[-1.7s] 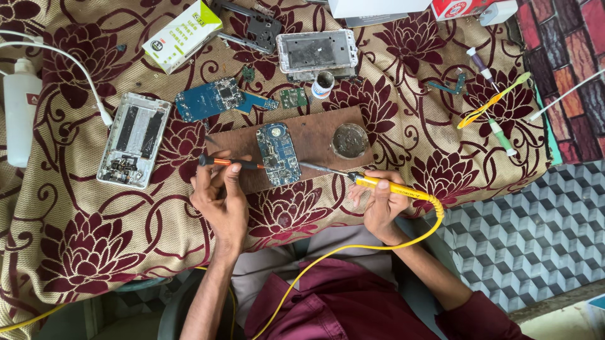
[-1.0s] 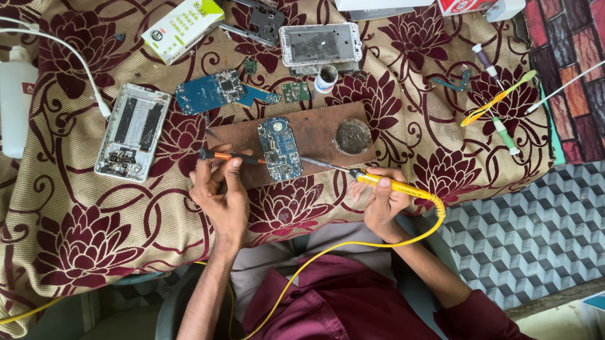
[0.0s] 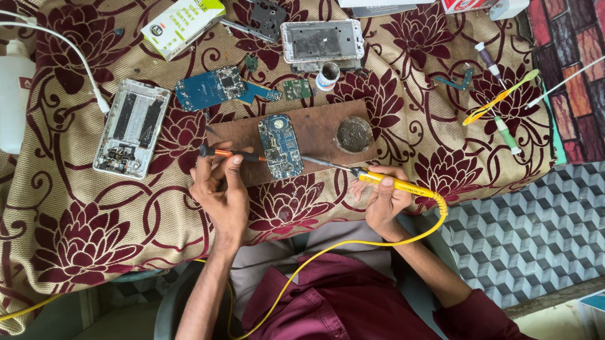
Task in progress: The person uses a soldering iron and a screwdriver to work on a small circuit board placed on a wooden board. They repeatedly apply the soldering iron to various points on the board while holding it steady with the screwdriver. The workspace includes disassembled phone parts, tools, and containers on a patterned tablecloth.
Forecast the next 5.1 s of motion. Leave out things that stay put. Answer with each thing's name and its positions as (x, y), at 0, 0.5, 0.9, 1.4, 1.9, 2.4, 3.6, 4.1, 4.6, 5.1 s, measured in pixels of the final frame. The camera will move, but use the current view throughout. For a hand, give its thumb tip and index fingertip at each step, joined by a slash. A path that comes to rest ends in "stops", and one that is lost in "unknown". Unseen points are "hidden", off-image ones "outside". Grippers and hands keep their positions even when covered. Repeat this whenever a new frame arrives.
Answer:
yellow soldering iron: (371, 177) (371, 177) (372, 177) (372, 179) (371, 179) (371, 179) (372, 178) (377, 175) (437, 149) (430, 154)
right hand: (386, 181)/(372, 169) (387, 181)/(372, 168) (389, 182)/(374, 169) (389, 182)/(373, 171) (389, 180)/(373, 171) (391, 180)/(373, 172) (392, 179)/(375, 173) (400, 175)/(382, 167) (460, 143)/(437, 142) (447, 157)/(431, 152)

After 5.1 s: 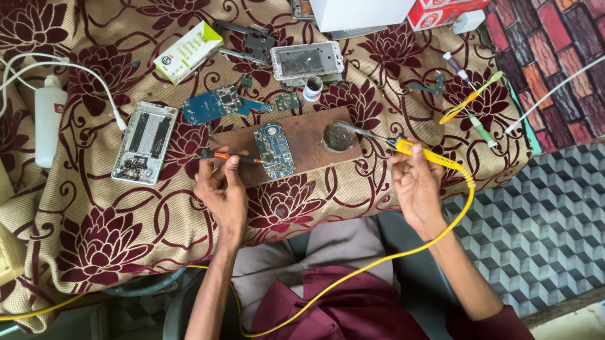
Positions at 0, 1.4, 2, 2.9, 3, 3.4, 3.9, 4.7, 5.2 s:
yellow soldering iron: (406, 147) (387, 138) (389, 142) (380, 152) (370, 164) (364, 169) (360, 172) stops
right hand: (420, 148)/(408, 147) (395, 126)/(396, 140) (399, 131)/(400, 147) (400, 147)/(381, 149) (385, 157)/(367, 161) (376, 163)/(365, 164) (372, 167)/(361, 169) stops

